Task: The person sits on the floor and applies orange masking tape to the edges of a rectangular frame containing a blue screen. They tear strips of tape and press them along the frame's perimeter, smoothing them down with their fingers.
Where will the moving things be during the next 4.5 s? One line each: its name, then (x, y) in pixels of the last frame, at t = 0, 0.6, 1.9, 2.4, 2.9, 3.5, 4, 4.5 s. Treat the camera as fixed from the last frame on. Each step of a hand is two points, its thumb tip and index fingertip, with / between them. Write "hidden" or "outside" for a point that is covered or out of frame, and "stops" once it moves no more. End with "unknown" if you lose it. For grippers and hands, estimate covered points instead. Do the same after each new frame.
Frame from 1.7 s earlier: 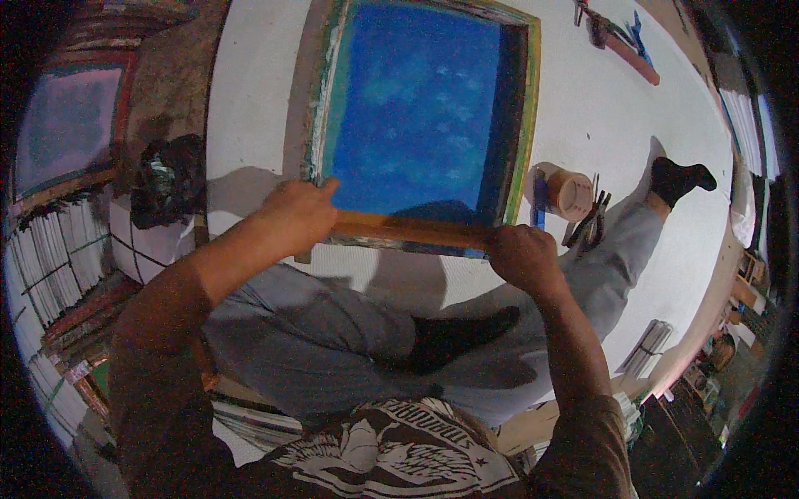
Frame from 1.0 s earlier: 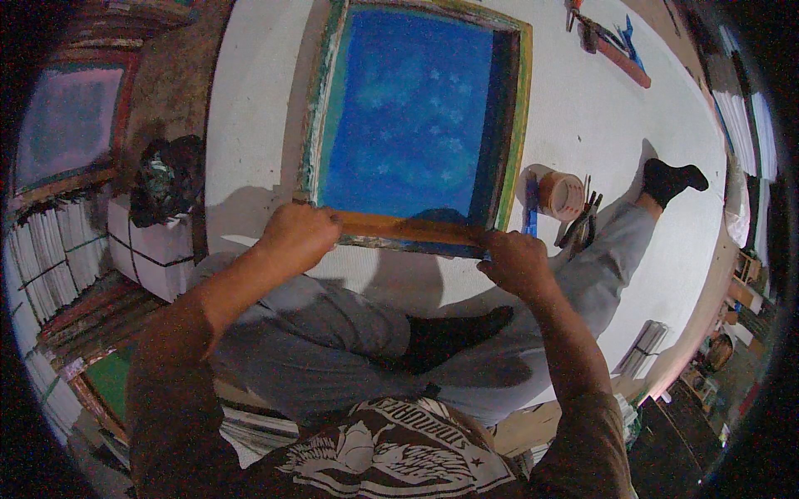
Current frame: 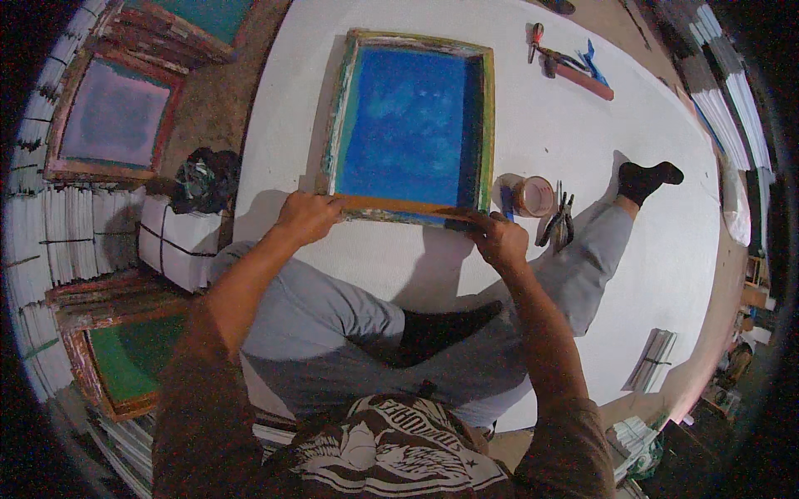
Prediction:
left hand: (338, 220)/(339, 201) (337, 231)/(346, 194) (393, 226)/(421, 221) (388, 182)/(370, 152) (384, 184)/(369, 155) (383, 183)/(371, 154) (363, 198)/(313, 179) (351, 196)/(321, 177)
right hand: (472, 234)/(470, 213) (476, 233)/(475, 210) (469, 233)/(452, 217) (415, 190)/(432, 153) (439, 202)/(456, 164) (463, 177)/(486, 147) (425, 206)/(486, 173) (426, 212)/(490, 179)

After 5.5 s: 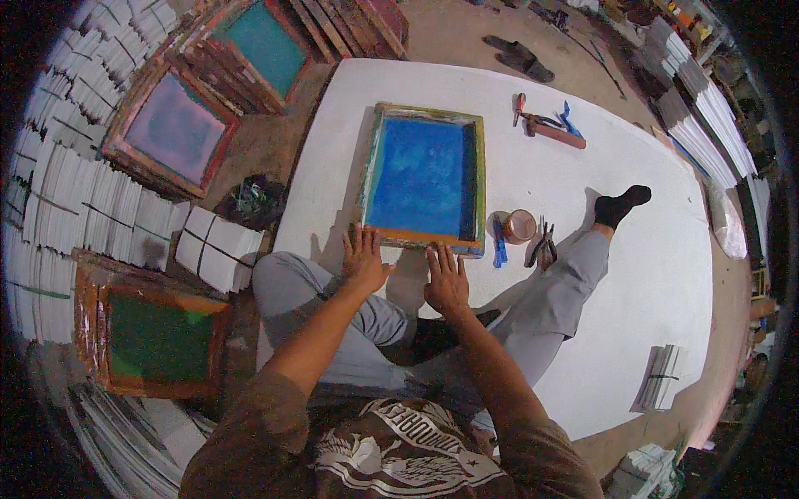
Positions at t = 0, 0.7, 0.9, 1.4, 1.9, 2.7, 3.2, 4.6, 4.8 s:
wooden frame with blue screen: (423, 176) (423, 176) (423, 176) (423, 176) (423, 176) (398, 166) (409, 167) (424, 176) (424, 176)
shorter orange tape strip: (421, 237) (421, 237) (421, 237) (421, 237) (421, 237) (337, 194) (341, 184) (351, 178) (351, 178)
right hand: (434, 280)/(432, 245) (465, 274)/(468, 237) (474, 281)/(476, 244) (444, 282)/(450, 245) (457, 270)/(467, 239) (436, 241)/(445, 210) (433, 222)/(437, 205) (340, 229)/(350, 218) (340, 232)/(353, 216)

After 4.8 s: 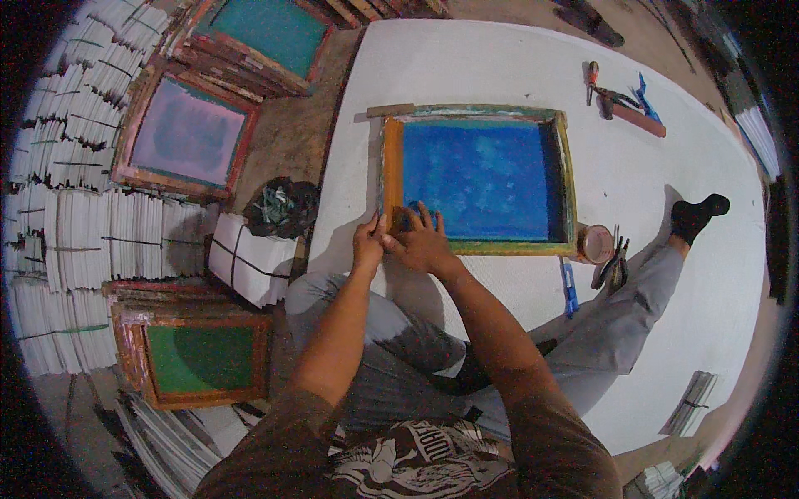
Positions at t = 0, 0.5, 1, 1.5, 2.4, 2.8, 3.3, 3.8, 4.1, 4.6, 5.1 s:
roll of orange tape: (595, 243) (595, 243) (598, 246) (611, 241) (543, 337) (544, 343) (533, 350) (532, 334) (525, 326) (517, 318) (535, 272)
longer orange tape strip: hidden hidden hidden hidden hidden hidden hidden (501, 305) (480, 287) (477, 287) (510, 247)
left hand: (381, 219)/(379, 215) (385, 213)/(381, 210) (403, 223)/(387, 206) (438, 252)/(432, 225) (535, 297)/(556, 281) (522, 313)/(537, 300) (523, 296)/(514, 285) (498, 296)/(487, 289) (474, 271)/(463, 267) (469, 283)/(461, 278) (504, 250)/(497, 252)
right hand: (383, 243)/(399, 216) (447, 263)/(454, 230) (590, 261)/(594, 238) (601, 254)/(604, 248) (547, 311)/(561, 296) (540, 315)/(554, 300) (522, 327)/(544, 299) (504, 323)/(526, 288) (505, 318)/(523, 285) (506, 309)/(517, 284) (537, 253)/(548, 242)

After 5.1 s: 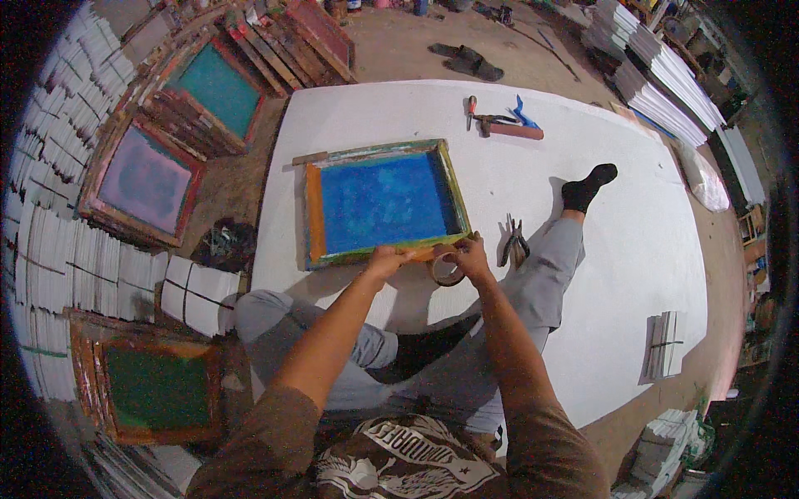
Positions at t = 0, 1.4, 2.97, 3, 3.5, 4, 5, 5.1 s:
wooden frame with blue screen: (383, 201) (365, 195) stops
roll of orange tape: (447, 267) (428, 277) (439, 207) (435, 211) (470, 240) (467, 251) (471, 256) (476, 258)
shorter orange tape strip: (315, 212) (295, 186) stops
longer orange tape strip: (422, 254) (367, 251) (358, 214) (357, 215) (379, 240) (375, 249) (380, 256) (381, 259)
left hand: (416, 255)/(411, 260) (323, 238)/(318, 239) (307, 212)/(302, 220) (306, 214)/(301, 221) (303, 236)/(295, 243) (304, 244)/(292, 249) (306, 252)/(297, 255) (305, 257)/(295, 259)
right hand: (447, 256)/(456, 247) (433, 276)/(436, 261) (434, 222)/(443, 202) (435, 224)/(443, 204) (463, 247)/(465, 221) (465, 257)/(456, 221) (471, 262)/(476, 241) (474, 268)/(478, 246)

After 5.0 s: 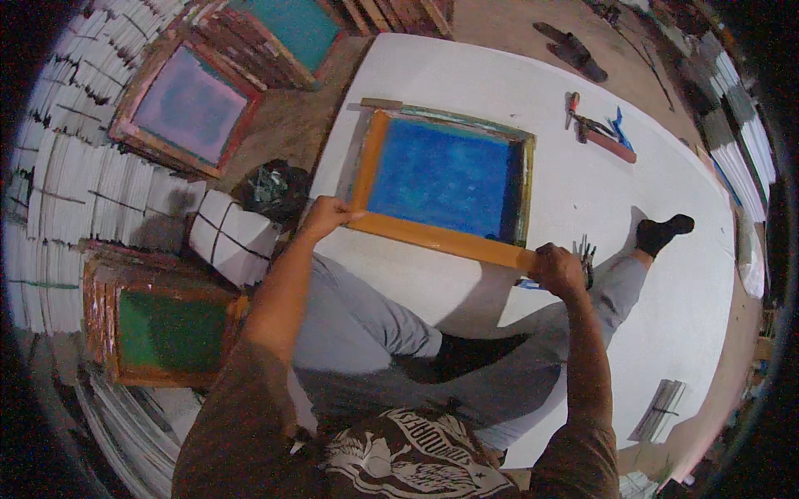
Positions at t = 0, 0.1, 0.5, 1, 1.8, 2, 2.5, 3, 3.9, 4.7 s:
roll of orange tape: (534, 266) (538, 269) (535, 257) (534, 252) (542, 251) stops
blue utility knife: (529, 284) (529, 284) (529, 284) (529, 284) (529, 284) (529, 284) (536, 301) (538, 265) (524, 253) (516, 268)
right hand: (532, 270)/(543, 250) (532, 277)/(542, 254) (528, 265)/(536, 248) (525, 259)/(534, 244) (500, 263)/(522, 224) (486, 263)/(513, 231) (535, 292)/(536, 281) (519, 257)/(523, 245) (517, 258)/(519, 241) (511, 276)/(516, 258)

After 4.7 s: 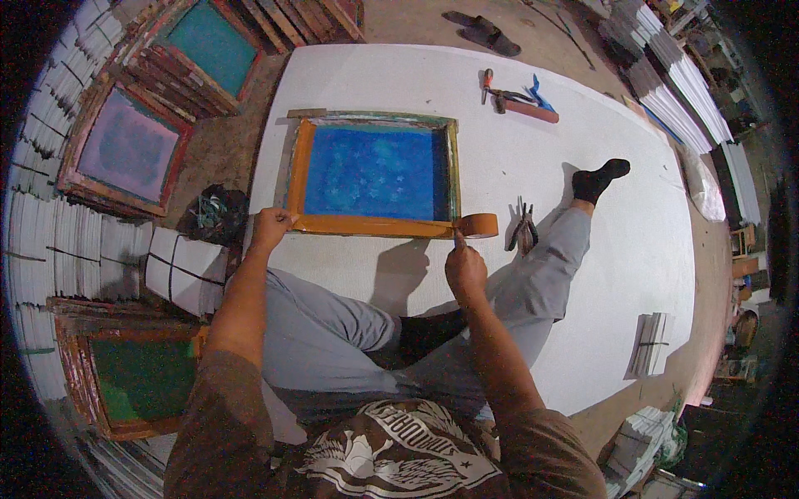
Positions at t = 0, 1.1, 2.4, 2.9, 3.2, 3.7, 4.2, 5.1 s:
roll of orange tape: (479, 226) (499, 215) (502, 196) stops
blue utility knife: (456, 238) (503, 211) (493, 246) hidden hidden hidden hidden hidden
longer orange tape strip: (372, 226) (355, 212) (369, 220) (357, 201) (366, 200) (372, 206) (364, 210) (367, 215)
left hand: (296, 218)/(288, 217) (273, 205)/(269, 203) (331, 166)/(325, 149) (258, 158)/(253, 154) (270, 177)/(264, 176) (291, 201)/(286, 198) (293, 204)/(287, 204) (285, 208)/(283, 204)
right hand: (457, 251)/(458, 234) (507, 229)/(508, 209) (387, 228)/(382, 223) (449, 249)/(452, 244) (469, 224)/(468, 226) (466, 211)/(472, 202) (457, 219)/(455, 212) (458, 225)/(457, 220)

